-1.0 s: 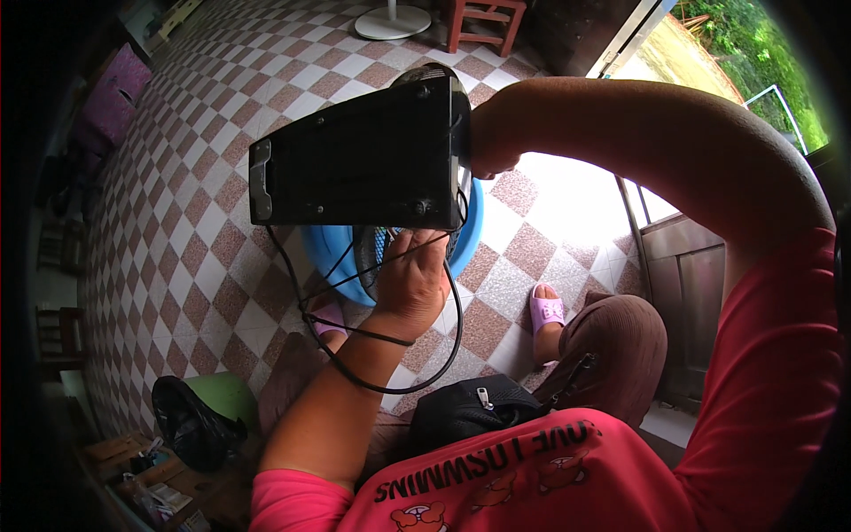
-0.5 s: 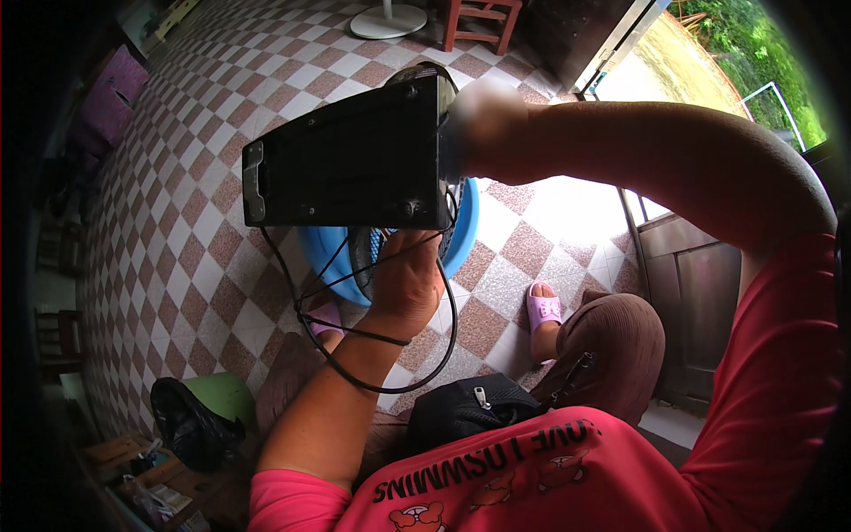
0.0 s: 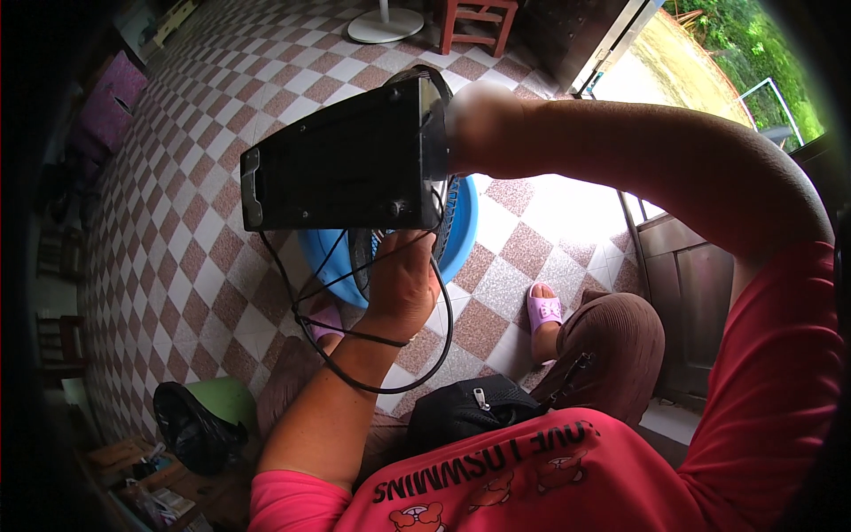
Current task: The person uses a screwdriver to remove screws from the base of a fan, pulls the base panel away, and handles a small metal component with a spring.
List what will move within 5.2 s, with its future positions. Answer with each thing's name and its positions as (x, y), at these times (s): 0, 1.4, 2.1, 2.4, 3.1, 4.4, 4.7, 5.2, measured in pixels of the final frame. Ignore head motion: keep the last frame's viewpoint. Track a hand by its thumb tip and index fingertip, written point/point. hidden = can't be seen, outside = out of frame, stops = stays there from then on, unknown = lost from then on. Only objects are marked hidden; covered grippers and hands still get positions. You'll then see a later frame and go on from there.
black electric fan with power cord: (364, 173) (369, 172) (367, 171) (364, 170) (348, 171) stops
left hand: (428, 260)/(436, 234) (430, 260)/(440, 238) (427, 258)/(436, 234) (427, 257)/(434, 233) (420, 253)/(423, 219) (425, 248)/(414, 227) stops
right hand: (448, 164)/(449, 153) (454, 162)/(450, 157) (427, 166)/(406, 161) (433, 158)/(432, 152) (411, 149)/(417, 149) (399, 119)/(387, 108) (397, 112)/(379, 109) (394, 102)/(385, 99)

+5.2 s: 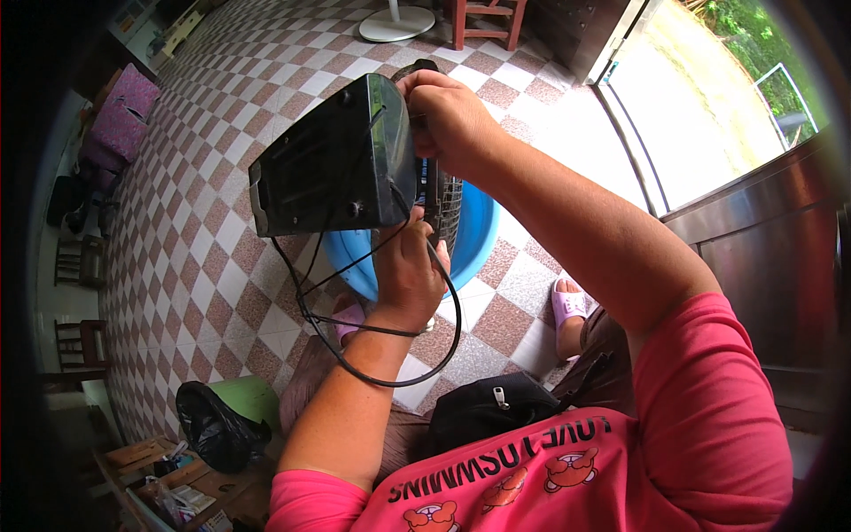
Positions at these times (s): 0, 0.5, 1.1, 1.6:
right hand: (402, 101)/(393, 99) (427, 92)/(419, 92) (405, 140)/(392, 99) (397, 87)/(407, 108)

